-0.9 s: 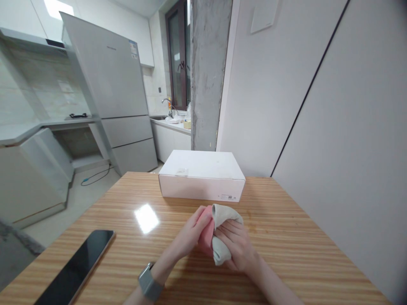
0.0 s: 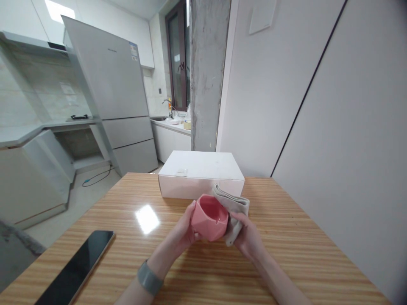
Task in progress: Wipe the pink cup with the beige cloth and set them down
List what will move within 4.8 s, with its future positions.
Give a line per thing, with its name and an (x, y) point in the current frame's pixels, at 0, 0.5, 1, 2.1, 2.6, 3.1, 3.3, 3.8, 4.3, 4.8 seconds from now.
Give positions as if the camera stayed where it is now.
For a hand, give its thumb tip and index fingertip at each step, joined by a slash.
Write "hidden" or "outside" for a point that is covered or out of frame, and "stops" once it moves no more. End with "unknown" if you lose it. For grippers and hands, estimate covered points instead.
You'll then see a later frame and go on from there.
pink faceted cup: (210, 218) (212, 222) (217, 227) (223, 235) (219, 227) (220, 229) (221, 234) (216, 224) (217, 224) (220, 230)
beige cloth: (234, 210) (228, 209) (227, 206) (228, 209) (225, 203) (226, 204) (224, 205) (228, 204) (224, 201) (226, 205)
left hand: (196, 203)/(208, 207) (204, 205)/(211, 205) (203, 208)/(216, 216) (208, 213)/(223, 223) (206, 210)/(215, 216) (204, 209)/(218, 221) (207, 213)/(219, 222) (206, 211)/(215, 211) (208, 213)/(215, 215) (207, 211)/(220, 215)

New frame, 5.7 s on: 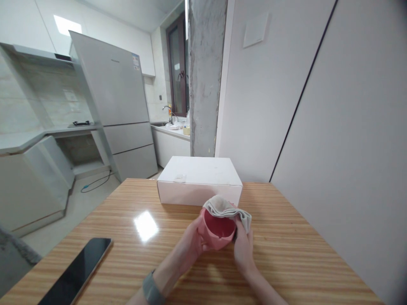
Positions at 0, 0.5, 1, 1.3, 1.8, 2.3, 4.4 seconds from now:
pink faceted cup: (218, 230) (214, 228) (205, 219) (201, 210) (211, 220) (217, 213) (217, 223)
beige cloth: (228, 210) (224, 208) (230, 217) (231, 215) (234, 218) (236, 214) (236, 216)
left hand: (205, 217)/(215, 216) (207, 218)/(208, 217) (209, 224)/(200, 207) (185, 205)/(209, 214) (197, 213)/(209, 211) (198, 212)/(206, 211) (205, 218)/(212, 214)
right hand: (235, 214)/(230, 206) (229, 212)/(225, 207) (235, 213)/(229, 208) (238, 207)/(232, 204) (233, 213)/(225, 208) (236, 209)/(229, 204) (235, 216)/(235, 210)

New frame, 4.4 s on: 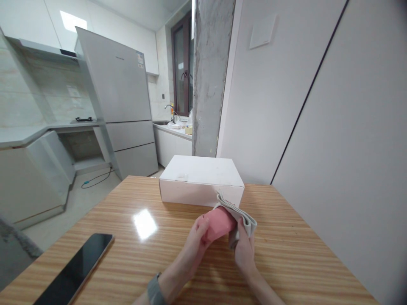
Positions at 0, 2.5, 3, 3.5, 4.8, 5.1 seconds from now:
pink faceted cup: (218, 224) (226, 226) (220, 228) (219, 232) (224, 225) (223, 228)
left hand: (207, 217)/(213, 214) (216, 225)/(211, 212) (216, 229)/(210, 209) (208, 220)/(205, 211) (213, 221)/(207, 206) (216, 228)/(207, 208)
right hand: (237, 217)/(236, 211) (247, 212)/(237, 208) (239, 218)/(234, 211) (234, 221)/(231, 214) (240, 211)/(234, 206) (241, 208)/(232, 208)

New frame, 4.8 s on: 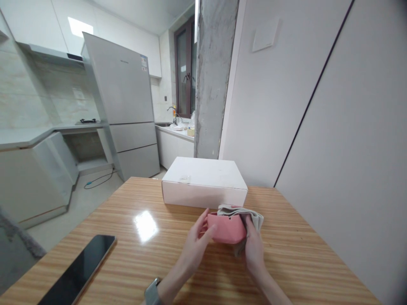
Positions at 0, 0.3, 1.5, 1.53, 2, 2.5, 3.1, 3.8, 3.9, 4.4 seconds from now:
pink faceted cup: (227, 229) (226, 232) (222, 236) (222, 237) (213, 236) (226, 232) (214, 237) (214, 235) (211, 234) (207, 229)
beige cloth: (243, 216) (242, 216) (236, 216) (235, 216) (224, 221) (243, 216) (224, 222) (222, 219) (220, 221) (217, 220)
left hand: (216, 224)/(209, 208) (219, 231)/(210, 210) (223, 234)/(212, 212) (223, 234)/(212, 212) (214, 223)/(206, 211) (218, 230)/(210, 211) (225, 242)/(207, 208) (212, 223)/(218, 217) (209, 220)/(219, 216) (198, 212)/(218, 212)
right hand: (244, 214)/(237, 209) (245, 211)/(235, 211) (240, 214)/(231, 209) (239, 215)/(231, 209) (228, 229)/(224, 214) (244, 215)/(237, 207) (230, 236)/(222, 218) (227, 237)/(220, 218) (226, 240)/(219, 219) (222, 240)/(216, 217)

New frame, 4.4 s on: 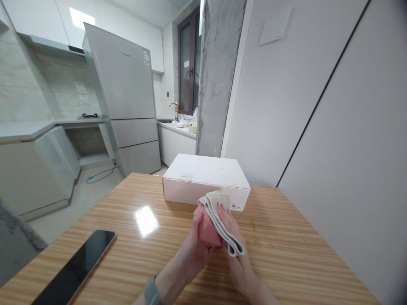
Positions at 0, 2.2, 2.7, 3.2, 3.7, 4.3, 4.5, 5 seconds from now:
pink faceted cup: (209, 228) (205, 212) (212, 220) (249, 231) (272, 233) (268, 232) stops
beige cloth: (220, 219) (225, 232) (243, 242) outside outside outside stops
left hand: (200, 211)/(220, 211) (215, 224)/(189, 194) (219, 236)/(203, 201) (258, 251)/(242, 211) (287, 253)/(268, 215) (243, 254)/(244, 247) (206, 272)/(208, 281) (193, 282)/(196, 290)
right hand: (224, 241)/(219, 216) (233, 218)/(219, 214) (251, 222)/(238, 222) (294, 265)/(290, 267) (304, 267)/(306, 272) (274, 269)/(269, 265) (231, 280)/(228, 290) (223, 285)/(222, 295)

